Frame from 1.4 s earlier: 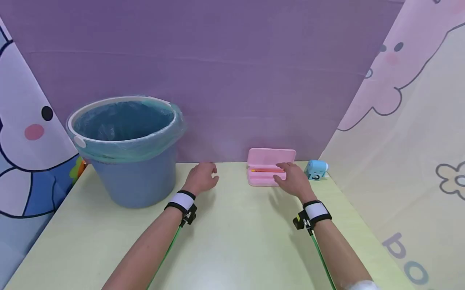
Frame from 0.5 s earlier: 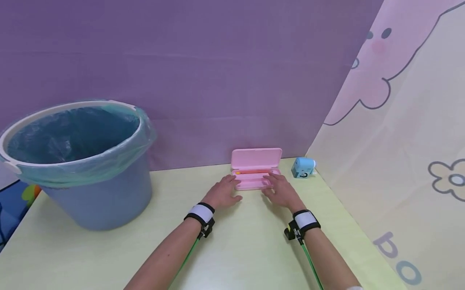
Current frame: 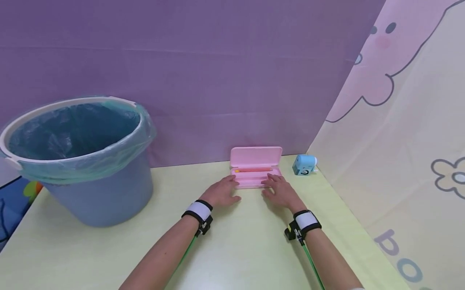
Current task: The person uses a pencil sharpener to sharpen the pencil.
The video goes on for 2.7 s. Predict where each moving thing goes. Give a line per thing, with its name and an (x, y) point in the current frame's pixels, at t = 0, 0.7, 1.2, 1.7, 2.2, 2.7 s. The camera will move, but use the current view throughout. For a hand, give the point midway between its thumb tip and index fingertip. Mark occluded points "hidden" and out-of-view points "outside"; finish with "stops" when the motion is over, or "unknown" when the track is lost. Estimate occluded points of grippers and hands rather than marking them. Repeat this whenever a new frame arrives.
pink pencil case: (256, 168) (243, 174) (228, 179) (211, 184) (197, 189) (193, 192)
left hand: (237, 188) (222, 197) (207, 204) (188, 210) (173, 216) (184, 200)
right hand: (258, 185) (246, 193) (232, 199) (216, 206) (203, 212) (203, 213)

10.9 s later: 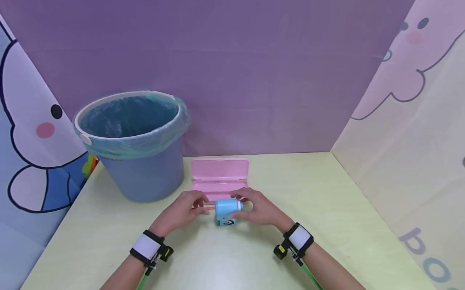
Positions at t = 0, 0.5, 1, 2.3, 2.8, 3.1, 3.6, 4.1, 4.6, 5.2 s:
left hand: (208, 204) (234, 207) (230, 213) (229, 215) stops
right hand: (229, 202) (243, 210) (241, 218) (243, 224) (245, 220) (244, 214) (243, 210) (243, 204) (242, 201) (240, 199)

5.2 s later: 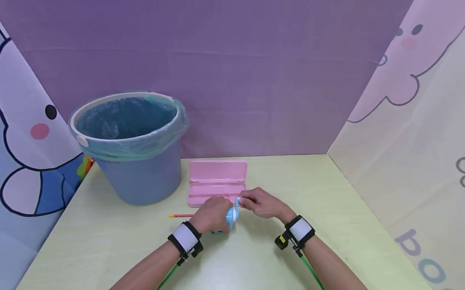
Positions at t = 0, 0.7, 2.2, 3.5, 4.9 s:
right hand: (239, 201) (238, 202) (237, 223) (241, 230) (241, 213)

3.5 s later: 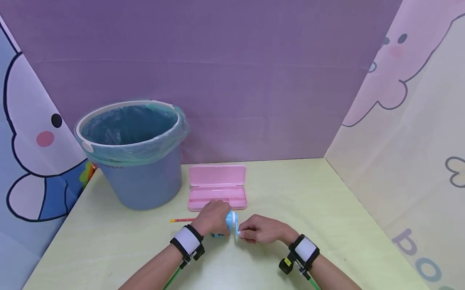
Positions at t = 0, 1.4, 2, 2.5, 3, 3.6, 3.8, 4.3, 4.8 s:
right hand: (241, 232) (241, 215) (239, 207) (237, 203) (237, 203) (236, 209) (236, 210) (237, 217) (238, 221)

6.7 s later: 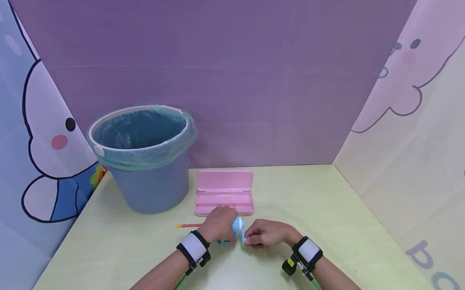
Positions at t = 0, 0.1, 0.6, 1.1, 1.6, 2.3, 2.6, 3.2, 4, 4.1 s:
right hand: (248, 239) (247, 238) (249, 234) (249, 230) (247, 220) (244, 210) (243, 208) (243, 210) (243, 222) (244, 224)

